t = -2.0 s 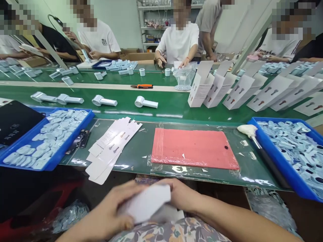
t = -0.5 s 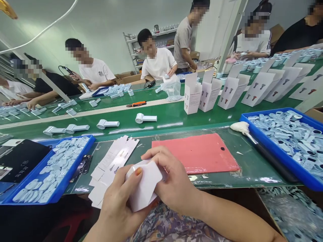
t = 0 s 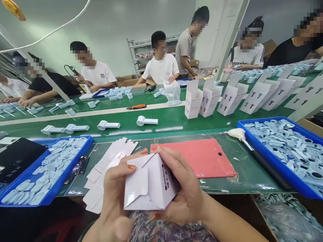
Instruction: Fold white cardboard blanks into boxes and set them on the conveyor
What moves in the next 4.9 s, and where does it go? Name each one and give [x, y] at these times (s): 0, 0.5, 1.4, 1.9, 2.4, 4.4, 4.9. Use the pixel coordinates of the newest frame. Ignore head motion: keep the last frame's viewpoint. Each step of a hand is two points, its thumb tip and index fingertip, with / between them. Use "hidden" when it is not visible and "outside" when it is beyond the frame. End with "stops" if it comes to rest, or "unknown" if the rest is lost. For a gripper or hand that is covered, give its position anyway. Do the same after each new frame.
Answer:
white cardboard box: hidden [137, 175] [131, 153] [172, 114] hidden [198, 96] [198, 96]
left hand: [136, 211]/[130, 173] [152, 174]/[149, 164] [156, 170]/[137, 143] [155, 147]/[150, 141] unknown
right hand: [148, 225]/[160, 151] [153, 199]/[152, 161] [175, 176]/[169, 149] [168, 127]/[176, 119] unknown

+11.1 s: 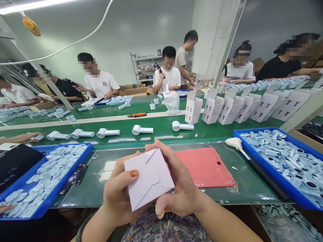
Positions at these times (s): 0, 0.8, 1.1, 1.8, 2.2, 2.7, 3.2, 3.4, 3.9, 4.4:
white cardboard box: [149, 178] [163, 171] [161, 171] [151, 158] [159, 145] [174, 110] [174, 107] stops
light blue handheld fan body: [182, 126] [182, 126] [182, 126] [182, 126] [182, 126] [182, 126] [182, 126] [193, 117] [199, 122] [195, 155]
left hand: [160, 203]/[139, 174] [163, 171]/[161, 162] [164, 171]/[163, 160] [140, 165]/[152, 141] [152, 149]/[144, 137] [164, 144]/[164, 143] [170, 147]/[169, 146] [173, 150]/[171, 148] [184, 138]/[182, 130] [179, 157]/[179, 157]
right hand: [154, 224]/[160, 142] [155, 198]/[162, 153] [156, 194]/[161, 152] [169, 179]/[170, 136] [177, 173]/[173, 158] [167, 122]/[177, 115] [171, 123]/[177, 118] [190, 124]/[190, 120] [194, 133]/[191, 128] [257, 143]/[253, 142]

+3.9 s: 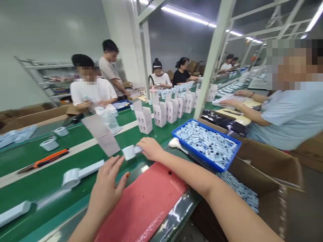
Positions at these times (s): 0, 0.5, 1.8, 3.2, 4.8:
light blue handheld fan body: [133, 151] [141, 195] [135, 208] [138, 220] [85, 164]
small light blue plastic cover: hidden hidden [168, 151] [145, 214] hidden
left hand: [127, 173]/[125, 160] [131, 198]/[133, 195] [132, 213]/[135, 204] [137, 227]/[141, 217] unknown
right hand: [142, 153]/[137, 148] [188, 139]/[186, 138] [175, 151]/[172, 153] [147, 222]/[138, 211] [186, 138]/[185, 138]

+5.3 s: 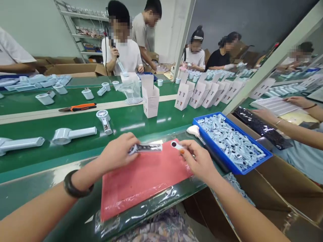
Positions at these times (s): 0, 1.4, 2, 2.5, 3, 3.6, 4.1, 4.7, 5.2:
light blue handheld fan body: [144, 147] [155, 183] [156, 161] [138, 134] [127, 117] stops
light blue handheld fan body: [74, 134] [74, 134] [74, 134] [85, 132] [95, 130] [134, 170] [136, 179] [144, 189] [146, 190]
small light blue plastic cover: [177, 146] [155, 180] hidden hidden hidden hidden hidden hidden hidden
small light blue plastic cover: hidden hidden hidden hidden hidden [170, 162] [142, 172] [147, 184] [146, 186]
left hand: [137, 150]/[139, 146] [148, 186]/[154, 180] [137, 156]/[144, 157] unknown
right hand: [181, 149]/[176, 146] [157, 185]/[149, 174] [170, 173]/[166, 158] [212, 123]/[209, 120] [206, 122]/[204, 122] [171, 162]/[169, 162] [143, 174]/[148, 176] [148, 191]/[140, 179] [148, 191]/[141, 179]

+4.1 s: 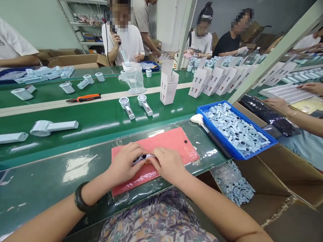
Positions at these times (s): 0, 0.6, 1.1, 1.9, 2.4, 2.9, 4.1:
light blue handheld fan body: [141, 159] [149, 169] [151, 169] [120, 106] [122, 106] stops
light blue handheld fan body: [53, 126] [53, 126] [53, 126] hidden hidden [103, 139] [147, 164]
small light blue plastic cover: [146, 157] [151, 166] [150, 168] hidden hidden hidden hidden
small light blue plastic cover: hidden hidden hidden hidden hidden [173, 149] [151, 162]
left hand: [145, 158]/[148, 157] [142, 173]/[149, 165] [144, 171]/[149, 167] [113, 103]/[119, 109] unknown
right hand: [148, 158]/[152, 160] [152, 173]/[145, 162] [152, 173]/[146, 162] [212, 123]/[207, 120] [211, 114]/[210, 112] [173, 145]/[171, 146] [149, 168]/[143, 159]

